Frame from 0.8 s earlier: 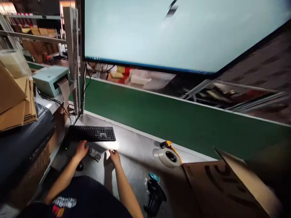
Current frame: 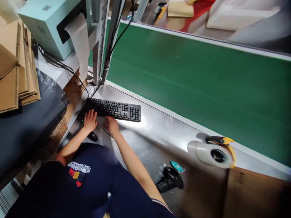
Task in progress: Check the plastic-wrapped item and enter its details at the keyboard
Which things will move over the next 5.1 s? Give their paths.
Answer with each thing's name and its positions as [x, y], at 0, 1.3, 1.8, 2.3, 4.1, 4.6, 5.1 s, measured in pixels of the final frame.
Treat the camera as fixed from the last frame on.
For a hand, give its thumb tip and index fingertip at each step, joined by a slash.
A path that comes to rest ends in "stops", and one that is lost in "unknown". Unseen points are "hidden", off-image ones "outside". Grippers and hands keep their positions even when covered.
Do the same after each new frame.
plastic-wrapped item with barcode: [106, 130] [106, 130] [106, 130] [106, 130] [106, 130] [117, 133] [171, 166]
left hand: [96, 122]/[95, 113] [87, 115]/[88, 109] [89, 116]/[92, 110] [88, 115]/[89, 108] [96, 119]/[96, 114] [113, 130]/[111, 127] [138, 150]/[131, 139]
right hand: [106, 123]/[105, 119] [94, 114]/[92, 110] [93, 112]/[91, 110] unknown

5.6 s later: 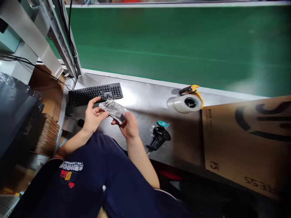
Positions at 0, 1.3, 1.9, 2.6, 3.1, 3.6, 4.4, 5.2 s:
plastic-wrapped item with barcode: [114, 110] [100, 101] [99, 92] [106, 49] [69, 43] [65, 64] [67, 67] [101, 74]
left hand: [111, 112]/[100, 100] [98, 104]/[92, 98] [95, 93]/[90, 88] [104, 64]/[88, 51] [72, 66]/[55, 57] [61, 68]/[51, 66] [63, 75]/[52, 70] [100, 86]/[86, 71]
right hand: [122, 109]/[116, 109] [111, 96]/[113, 92] [115, 93]/[114, 90] unknown

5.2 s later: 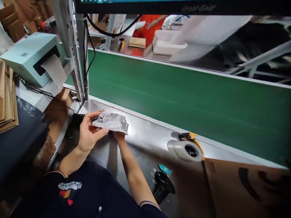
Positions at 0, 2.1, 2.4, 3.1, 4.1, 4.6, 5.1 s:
left hand: [107, 128]/[97, 113] [101, 128]/[93, 114] [103, 129]/[94, 114] [102, 127]/[93, 113] [105, 129]/[96, 115] [105, 131]/[96, 116] [103, 129]/[95, 115]

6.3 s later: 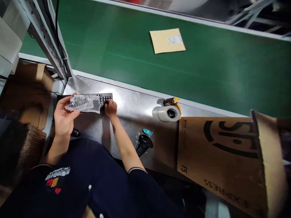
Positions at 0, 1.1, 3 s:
plastic-wrapped item with barcode: [84, 103] [80, 106] [52, 156]
black computer mouse: [75, 133] [75, 133] [75, 144]
left hand: [81, 111]/[70, 99] [79, 113]/[68, 100] [46, 165]/[43, 150]
right hand: [107, 105]/[106, 101] [106, 111]/[107, 107] [75, 134]/[75, 128]

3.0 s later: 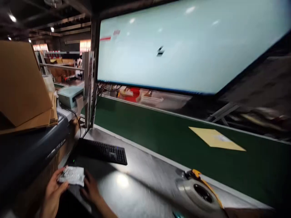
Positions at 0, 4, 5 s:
plastic-wrapped item with barcode: [72, 176] [123, 200] [119, 206]
black keyboard: [102, 151] [102, 151] [87, 143]
black computer mouse: [85, 186] [83, 180] [83, 180]
left hand: [69, 178]/[65, 168] [98, 164]/[105, 146] [94, 149]/[89, 135]
right hand: [84, 181]/[85, 173] [127, 192]/[128, 192] [120, 199]/[119, 194]

